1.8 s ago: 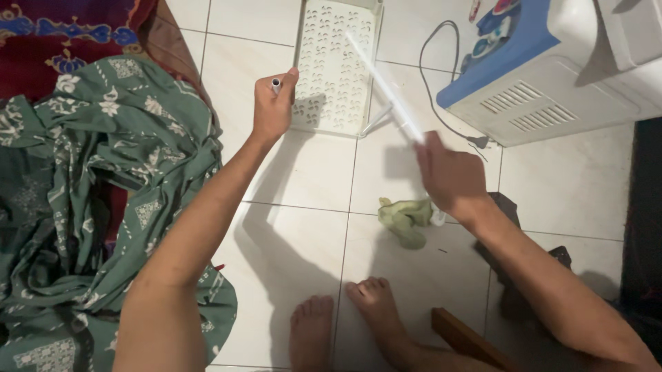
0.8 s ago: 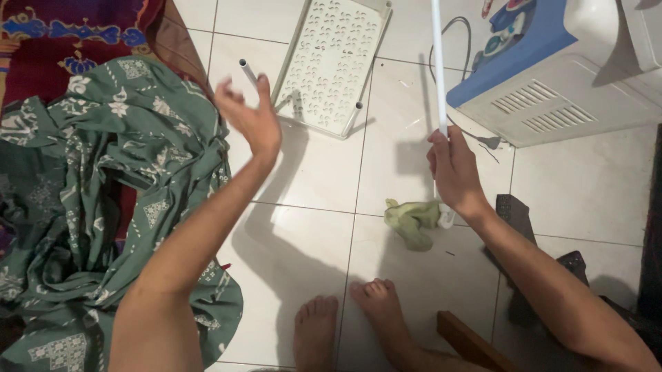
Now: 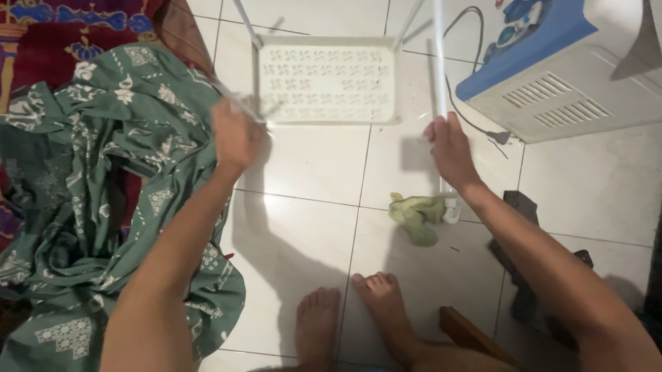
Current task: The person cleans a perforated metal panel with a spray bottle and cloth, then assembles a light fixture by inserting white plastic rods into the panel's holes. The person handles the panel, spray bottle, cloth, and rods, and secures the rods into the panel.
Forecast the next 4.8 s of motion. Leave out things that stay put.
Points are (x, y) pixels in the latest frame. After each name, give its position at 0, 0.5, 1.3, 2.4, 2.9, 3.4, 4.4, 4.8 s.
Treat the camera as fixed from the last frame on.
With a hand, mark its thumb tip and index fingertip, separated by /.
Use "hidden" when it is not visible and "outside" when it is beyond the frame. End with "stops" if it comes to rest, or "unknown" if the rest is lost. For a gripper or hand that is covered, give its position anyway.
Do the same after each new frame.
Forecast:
cream perforated rectangular tray panel: (327, 82) (317, 79) (284, 91) (273, 93) (275, 102) (283, 96) (267, 87) (270, 84)
white plastic rod: (440, 57) (388, 82) (392, 49) (386, 48) (363, 83) (368, 90) (349, 119) (345, 118)
left hand: (259, 130)/(251, 120) (343, 145)/(336, 116) (409, 66)/(397, 91) (404, 67)/(399, 84) (322, 153)/(321, 128) (320, 163)/(323, 160) (309, 134)/(324, 114) (314, 150)/(325, 128)
right hand: (439, 118)/(432, 130) (406, 137)/(407, 143) (420, 117)/(430, 114) (418, 110)/(421, 115) (374, 122)/(363, 111) (351, 147)/(345, 121) (353, 104)/(360, 108) (347, 100)/(359, 108)

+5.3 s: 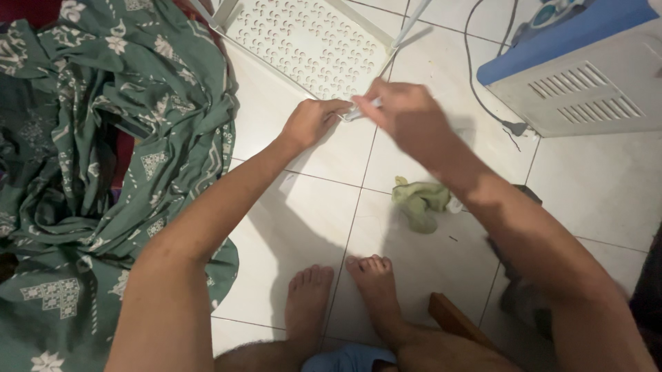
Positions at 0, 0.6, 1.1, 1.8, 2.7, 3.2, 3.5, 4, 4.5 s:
cream perforated rectangular tray panel: (305, 43) (328, 29) (342, 23) (333, 26) (300, 32) (300, 34) (293, 34) (296, 35) (301, 33)
white plastic rod: (361, 110) (364, 93) (378, 65) (386, 92) (355, 75) (351, 69) (362, 81) (361, 81) (366, 79)
white plastic rod: hidden hidden hidden outside (365, 29) (379, 34) (365, 59) (381, 79) (429, 31)
left hand: (339, 116)/(350, 102) (368, 112)/(377, 103) (407, 60)/(394, 67) (416, 89)/(385, 99) (379, 78)/(353, 94) (379, 74)/(348, 87) (385, 84)/(361, 97) stops
right hand: (356, 100)/(372, 99) (385, 95)/(407, 58) outside (634, 59)/(617, 69) (355, 103)/(355, 95) (411, 105)/(405, 102) (409, 117)/(413, 112) stops

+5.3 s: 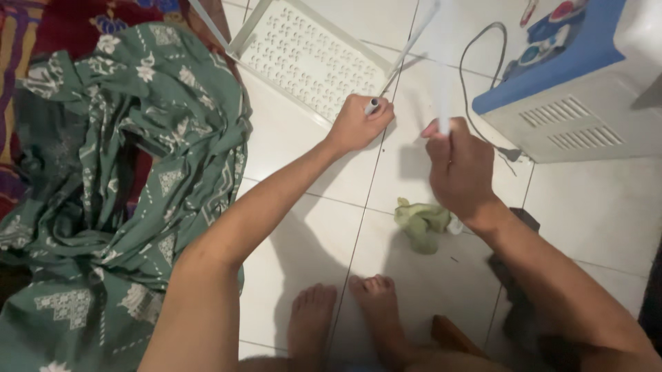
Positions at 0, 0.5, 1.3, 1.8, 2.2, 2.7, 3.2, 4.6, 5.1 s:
white plastic rod: (371, 106) (368, 109) (368, 107) (368, 106) (360, 115) (366, 111) stops
white plastic rod: (444, 64) (385, 94) (347, 105) (416, 61) (357, 90) (373, 89) (362, 90) (370, 87) (371, 84)
left hand: (389, 110)/(369, 121) (388, 113)/(369, 124) (389, 110)/(369, 122) (368, 123)/(373, 109) (386, 122)/(379, 103) (395, 113)/(363, 123) (396, 110)/(369, 125) (393, 117)/(366, 127) (394, 115)/(365, 124)
right hand: (417, 135)/(420, 148) (414, 140)/(411, 139) (400, 153)/(401, 151) (421, 122)/(415, 139) (402, 142)/(407, 139) (413, 141)/(415, 140) (404, 150)/(416, 153) stops

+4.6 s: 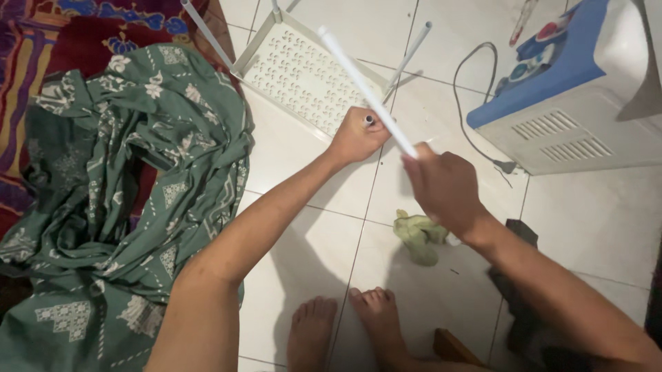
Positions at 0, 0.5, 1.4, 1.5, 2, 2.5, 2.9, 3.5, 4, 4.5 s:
white plastic rod: (369, 95) (370, 92) (403, 103) (349, 135) (374, 102) (366, 111) (436, 86) (378, 110) (385, 103) (378, 109)
right hand: (409, 157)/(416, 157) (407, 154)/(412, 153) (401, 167)/(413, 176) (398, 168)/(410, 175) (410, 156)/(418, 166) (412, 159)/(422, 168) (418, 155)/(425, 161) (408, 166)/(421, 176) (410, 171)/(419, 169) (410, 172)/(420, 171)

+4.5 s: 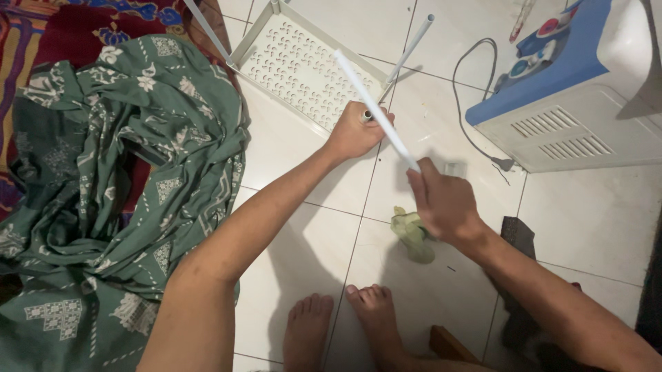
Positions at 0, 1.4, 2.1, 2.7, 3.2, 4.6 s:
cream perforated rectangular tray panel: (306, 74) (309, 79) (310, 77) (310, 77) (308, 77) (355, 67)
white plastic rod: (365, 116) (367, 120) (366, 118) (368, 118) (367, 118) (292, 78)
white plastic rod: (378, 112) (414, 79) (369, 111) (387, 92) (395, 94) (428, 55)
left hand: (391, 120)/(378, 135) (391, 121)/(364, 128) (392, 120)/(366, 129) (390, 119)/(363, 126) (392, 119)/(365, 128) (322, 64)/(301, 90)
right hand: (409, 175)/(418, 175) (437, 154)/(443, 168) (424, 159)/(431, 163) (418, 161)/(429, 168) (414, 166)/(424, 169) (403, 110)/(429, 105)

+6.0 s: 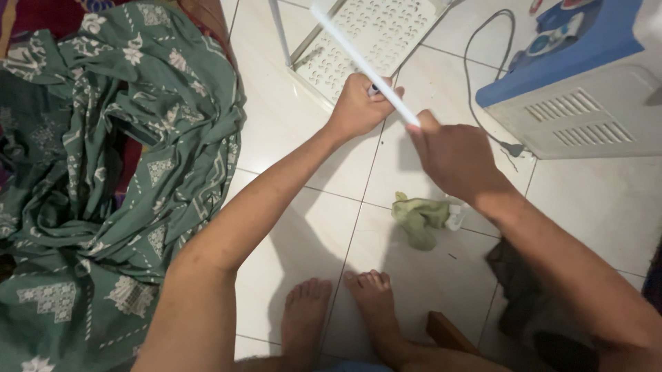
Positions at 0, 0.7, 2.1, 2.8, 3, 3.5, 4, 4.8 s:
cream perforated rectangular tray panel: (370, 36) (380, 38) (301, 66) (305, 67) (303, 66) (312, 64) (374, 51) (381, 57)
white plastic rod: (281, 33) (291, 28) hidden hidden hidden hidden hidden (499, 21)
white plastic rod: (366, 68) (414, 57) (353, 94) (369, 80) (355, 101) (486, 24) (440, 47) (359, 90)
left hand: (399, 93)/(367, 106) (398, 99)/(368, 109) (395, 113)/(373, 128) (395, 118)/(367, 129) (396, 119)/(371, 130) (398, 125)/(366, 130) (331, 56)/(311, 70) (397, 113)/(366, 125)
right hand: (419, 128)/(429, 131) (431, 128)/(437, 139) (403, 142)/(413, 135) (418, 141)/(426, 144) (410, 150)/(423, 150) (453, 56)/(469, 30) (415, 106)/(435, 103) (396, 155)/(405, 150)

